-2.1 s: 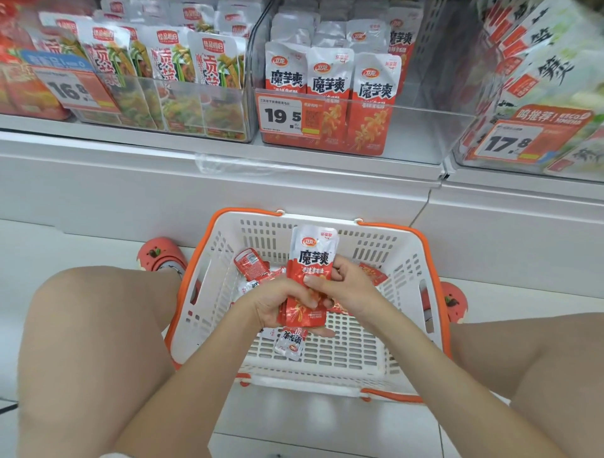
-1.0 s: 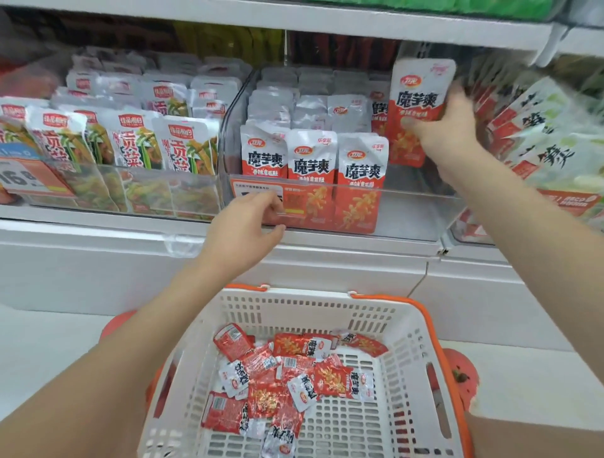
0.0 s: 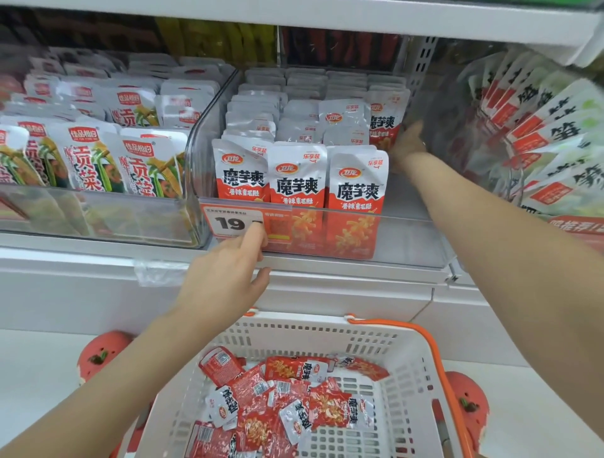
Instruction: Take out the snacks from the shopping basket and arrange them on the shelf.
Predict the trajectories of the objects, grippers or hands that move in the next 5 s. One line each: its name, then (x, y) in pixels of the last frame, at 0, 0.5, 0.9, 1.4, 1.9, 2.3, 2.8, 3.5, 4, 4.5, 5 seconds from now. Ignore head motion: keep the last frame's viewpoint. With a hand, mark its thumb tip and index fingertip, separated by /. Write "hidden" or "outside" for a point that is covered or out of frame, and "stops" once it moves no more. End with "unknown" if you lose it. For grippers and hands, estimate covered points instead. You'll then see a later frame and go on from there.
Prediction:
stack of red and white konjac snack packets: (323, 411) (323, 411) (323, 411) (312, 410) (313, 413) (313, 408) (322, 382) (321, 372) (323, 322) (456, 139) (391, 122)
left hand: (270, 264)/(261, 248) (266, 381)/(268, 358) (224, 445)/(238, 425) (277, 432)/(282, 397) (285, 405)/(288, 413) (288, 391)/(287, 400) (311, 396)/(320, 362) (297, 359)/(298, 341) (297, 303)/(303, 275) (265, 270)/(270, 247) (247, 265)/(261, 239)
right hand: (378, 141)/(413, 126) (393, 291)/(389, 280) outside/(316, 422) (324, 416)/(337, 373) (330, 419)/(330, 407) (328, 394)/(327, 395) (330, 379)/(353, 371) (325, 388)/(323, 363) (324, 328)/(324, 300) (457, 150)/(453, 141) (390, 137)/(397, 133)

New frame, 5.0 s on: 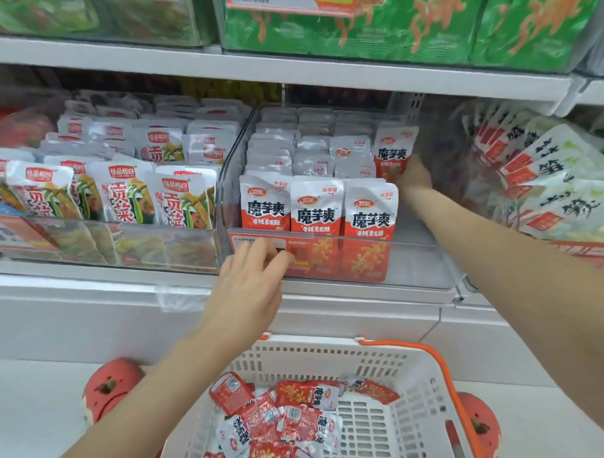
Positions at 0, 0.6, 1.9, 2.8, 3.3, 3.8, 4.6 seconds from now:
stack of red and white konjac snack packets: (393, 153) (389, 158) hidden hidden hidden hidden (399, 180)
stack of red and white konjac snack packets: hidden hidden outside outside outside (322, 432) (321, 377)
left hand: (267, 288)/(282, 263) (259, 302)/(277, 273) (258, 443)/(261, 389) outside outside (320, 409)/(304, 405) (309, 354)/(311, 346)
right hand: (392, 167)/(398, 162) (397, 186)/(413, 176) (306, 439)/(325, 406) outside outside (357, 411)/(352, 387) (348, 369)/(340, 347)

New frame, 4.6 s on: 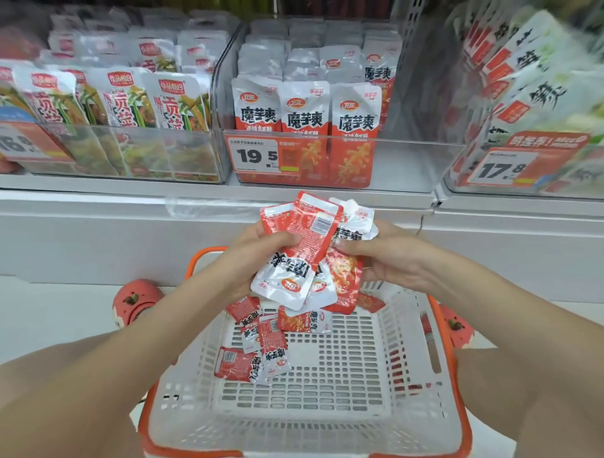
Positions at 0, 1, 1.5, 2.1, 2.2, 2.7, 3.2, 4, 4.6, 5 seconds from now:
stack of red and white konjac snack packets: (310, 253) (268, 241) (262, 239) (289, 230) (294, 237) (269, 232) (321, 210) (329, 216) (427, 103) (412, 79)
left hand: (300, 240)/(301, 232) (262, 228)/(272, 223) (261, 222)/(263, 215) (258, 188)/(286, 200) (282, 204)/(295, 202) (282, 214)/(285, 213) (278, 205)/(282, 214) (333, 279)/(345, 244) (311, 204)/(302, 180) (275, 182)/(289, 159)
right hand: (332, 247)/(326, 234) (354, 231)/(355, 210) (364, 213)/(355, 192) (336, 227)/(339, 220) (316, 241)/(318, 238) (307, 276)/(320, 199) (320, 203)/(314, 197) (317, 237)/(324, 205) (403, 136)/(412, 107) (399, 95)/(413, 67)

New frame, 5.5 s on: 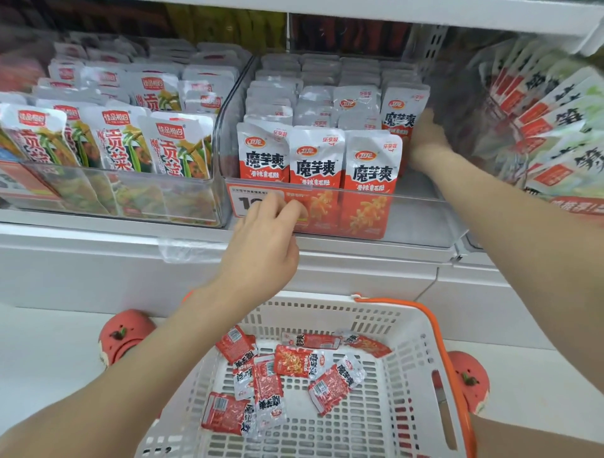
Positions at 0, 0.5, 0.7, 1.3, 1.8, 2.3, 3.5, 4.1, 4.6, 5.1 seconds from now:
stack of red and white konjac snack packets: (336, 383) (336, 383) (336, 383) (336, 383) (336, 383) (329, 386) (330, 336) (322, 356) (264, 352) (204, 353)
left hand: (286, 237)/(301, 213) (292, 245)/(305, 221) (289, 244)/(303, 221) (281, 291)/(291, 266) (236, 405)/(238, 380) (256, 384)/(276, 343) (284, 354)/(293, 351) (340, 375)/(316, 311) (291, 370)/(310, 360) (222, 372)/(229, 360)
right hand: (400, 140)/(424, 120) (389, 152)/(413, 127) (382, 162)/(410, 134) (450, 160)/(467, 123) (343, 423)/(336, 371) (339, 396)/(323, 346) (343, 322)/(336, 317) (327, 329)/(323, 322) (272, 311)/(275, 296) (318, 362)/(305, 327)

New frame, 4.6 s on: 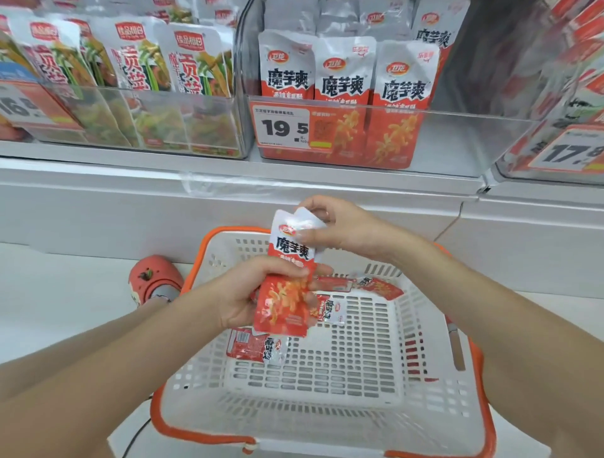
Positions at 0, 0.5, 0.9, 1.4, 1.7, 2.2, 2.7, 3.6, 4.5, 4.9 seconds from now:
stack of red and white konjac snack packets: (289, 274) (230, 275) (212, 277) (221, 273) (218, 268) (263, 290) (262, 282) (340, 272) (322, 304) (258, 298)
red and white konjac snack packet: (379, 287) (379, 287) (379, 287) (379, 287) (379, 287) (379, 287) (379, 287) hidden hidden (365, 281)
left hand: (317, 282)/(333, 280) (248, 296)/(253, 288) (231, 298)/(238, 289) (237, 303)/(246, 288) (239, 287)/(242, 279) (276, 257)/(326, 302) (273, 308)/(316, 267) (355, 338)/(361, 322) (350, 345)/(352, 326) (284, 318)/(282, 317)
right hand: (295, 237)/(296, 225) (333, 302)/(320, 271) (316, 315)/(319, 313) (319, 324)/(325, 303) (315, 303)/(313, 295) (296, 259)/(301, 247) (345, 222)/(332, 214) (295, 256)/(332, 189) (293, 252)/(322, 256) (382, 284)/(381, 280)

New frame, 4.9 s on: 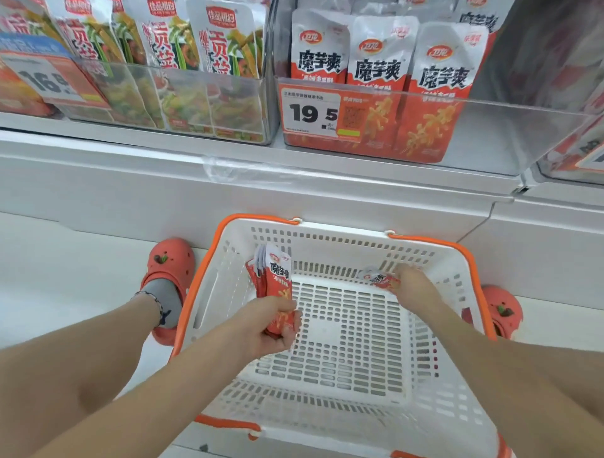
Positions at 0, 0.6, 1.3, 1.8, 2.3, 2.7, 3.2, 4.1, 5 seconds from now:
stack of red and white konjac snack packets: (276, 288) (279, 262) (282, 246) (327, 249) (455, 137) (544, 18) (473, 45) (479, 42) (488, 33)
red and white konjac snack packet: (381, 279) (376, 286) (340, 219) (329, 246) (450, 140) (538, 23) (469, 49) (474, 47) (487, 34)
left hand: (299, 310)/(297, 309) (300, 283)/(305, 282) (310, 262)/(321, 259) (347, 310)/(364, 288) (365, 234)/(353, 217) (319, 136)/(321, 122) (319, 133)/(323, 123) (316, 152)/(320, 136) (315, 174)/(320, 157)
right hand: (400, 283)/(399, 279) (401, 294)/(393, 280) (340, 237)/(343, 222) (313, 259)/(327, 234) (449, 133)/(426, 112) (515, 14)/outside (455, 58)/(497, 44) (444, 105)/(469, 64) (464, 72)/(480, 52)

